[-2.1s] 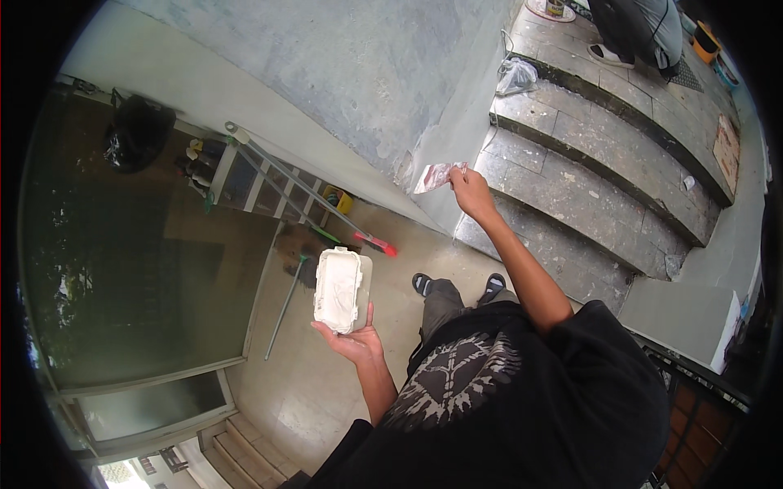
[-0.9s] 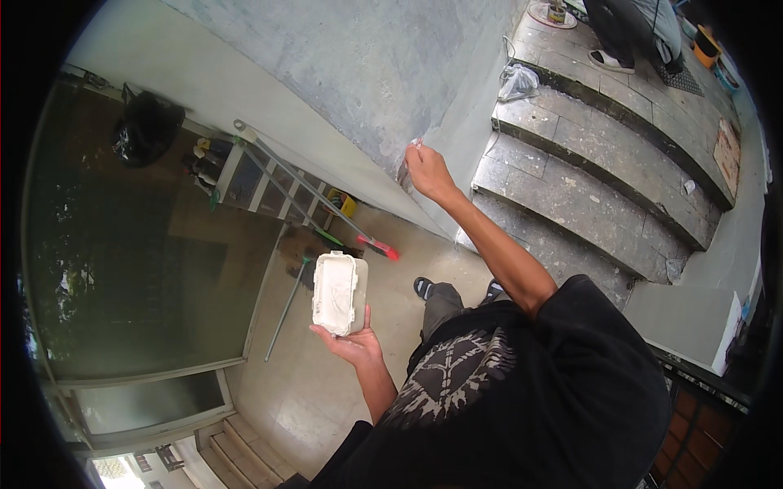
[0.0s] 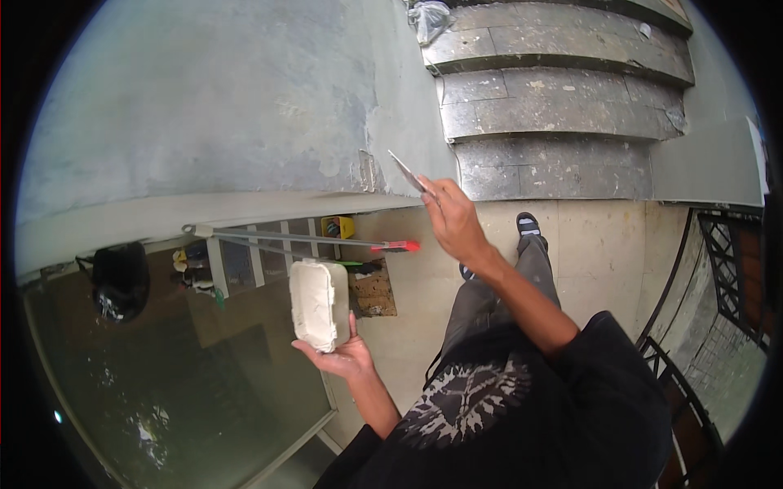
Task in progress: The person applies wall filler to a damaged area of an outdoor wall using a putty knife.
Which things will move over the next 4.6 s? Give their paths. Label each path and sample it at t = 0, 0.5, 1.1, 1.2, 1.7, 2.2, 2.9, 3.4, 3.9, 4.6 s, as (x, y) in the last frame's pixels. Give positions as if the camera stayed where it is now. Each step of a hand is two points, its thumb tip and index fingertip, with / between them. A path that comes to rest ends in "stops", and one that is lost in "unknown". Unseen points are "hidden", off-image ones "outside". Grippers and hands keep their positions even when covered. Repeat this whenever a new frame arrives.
red putty knife: (410, 175) (432, 155) (408, 166) (398, 170) (369, 184) (371, 180) (379, 181) (356, 182) (385, 184) (391, 198)
plastic tub of white wall filler: (318, 304) (308, 296) (375, 295) (393, 299) (430, 314) (428, 318) (431, 314) (431, 313) (431, 312) (424, 328)
left hand: (293, 345)/(301, 314) (278, 327)/(292, 300) (356, 330)/(359, 305) (376, 334)/(377, 310) (417, 347)/(416, 322) (414, 354)/(415, 327) (417, 346)/(418, 323) (416, 347)/(417, 323) (417, 345)/(418, 322) (410, 363)/(410, 338)
right hand: (426, 198)/(423, 183) (451, 179)/(442, 180) (428, 195)/(424, 172) (421, 199)/(414, 173) (393, 209)/(385, 190) (397, 207)/(388, 185) (406, 202)/(394, 183) (385, 207)/(374, 186) (414, 208)/(404, 189) (401, 219)/(398, 201)

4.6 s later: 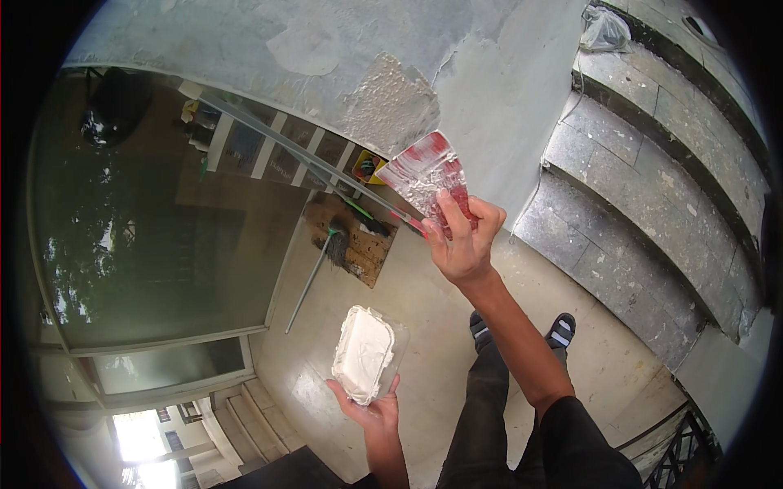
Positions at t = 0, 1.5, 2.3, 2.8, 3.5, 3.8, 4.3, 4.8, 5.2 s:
red putty knife: (431, 181) (423, 153) (452, 155) (455, 152) (435, 154) (389, 127) (410, 172) (461, 182) (439, 164)
plastic tub of white wall filler: (367, 355) (364, 343) (363, 343) (359, 344) (351, 343) (352, 343) (353, 345) stops
left hand: (322, 384)/(346, 352) (318, 370)/(340, 343) (319, 371)/(337, 344) (316, 371)/(334, 346) stops
right hand: (425, 218)/(437, 194) (427, 203)/(436, 158) (450, 205)/(467, 161) (454, 197)/(476, 164) (436, 212)/(467, 176) (401, 186)/(425, 151) (417, 226)/(451, 199) (453, 218)/(481, 192) (440, 205)/(460, 181)

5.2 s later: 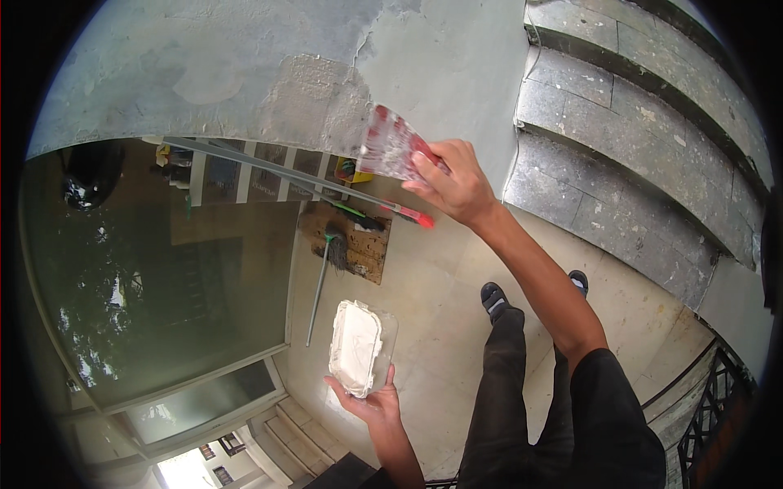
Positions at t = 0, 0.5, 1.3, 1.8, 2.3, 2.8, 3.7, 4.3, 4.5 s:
red putty knife: (394, 148) (398, 151) (432, 242) (441, 393) (403, 411) (439, 380) (471, 377) (509, 323) (525, 234)
plastic tub of white wall filler: (360, 348) (359, 346) (353, 322) (403, 347) (394, 369) (410, 340) (403, 300) (394, 316) (345, 324)
left hand: (323, 380)/(340, 352) (322, 378)/(339, 350) (306, 353)/(324, 321) (352, 353)/(357, 308) (360, 367)/(363, 323) (364, 342)/(380, 316) (352, 326)/(369, 300) (330, 338)/(361, 303) (292, 357)/(325, 316)
right hand: (405, 189)/(417, 160) (410, 191)/(421, 162) (470, 278)/(475, 269) (466, 410)/(506, 421) (409, 404)/(455, 430) (498, 385)/(481, 415) (535, 365)/(515, 405) (586, 324)/(530, 357) (580, 265)/(526, 278)

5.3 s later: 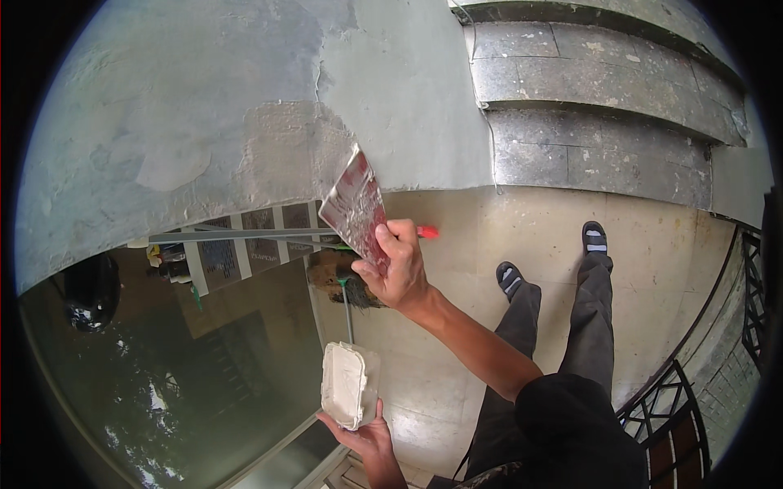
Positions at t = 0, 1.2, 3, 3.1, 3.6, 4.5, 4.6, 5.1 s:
red putty knife: (358, 211) (347, 184) (332, 180) (383, 164) (381, 149) (372, 165) (347, 171) (358, 154)
plastic tub of white wall filler: (349, 385) (319, 411) (308, 414) (309, 414) (307, 415) (311, 424) stops
left hand: (316, 416)/(330, 389) (290, 447)/(302, 418) (281, 455)/(292, 422) (282, 454)/(294, 422) (279, 456)/(290, 425) (286, 463)/(295, 432) stops
right hand: (353, 269)/(381, 230) (355, 252)/(370, 237) (345, 247)/(363, 231) (372, 216)/(388, 211) (369, 210)/(384, 208) (382, 206)/(383, 219) (352, 220)/(364, 223) (360, 201)/(373, 205)

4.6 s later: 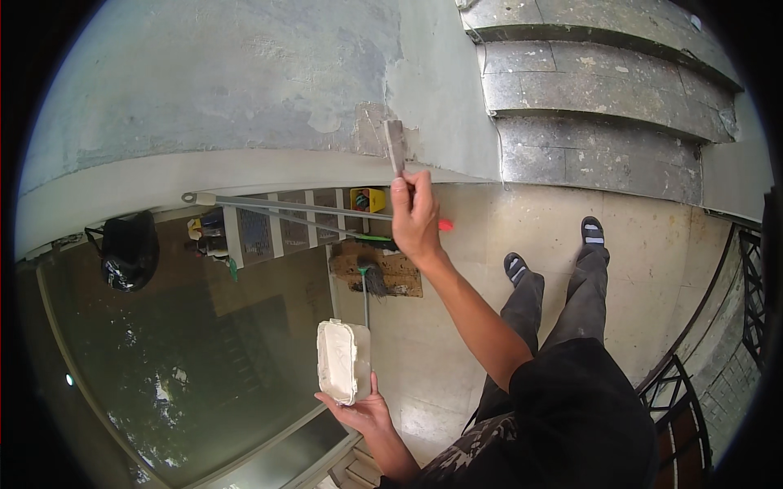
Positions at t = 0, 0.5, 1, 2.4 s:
red putty knife: (396, 149) (404, 139) (390, 131) (431, 136)
right hand: (399, 179)/(404, 184) (404, 168)/(411, 173) (394, 156)/(403, 161) (449, 149)/(434, 162)

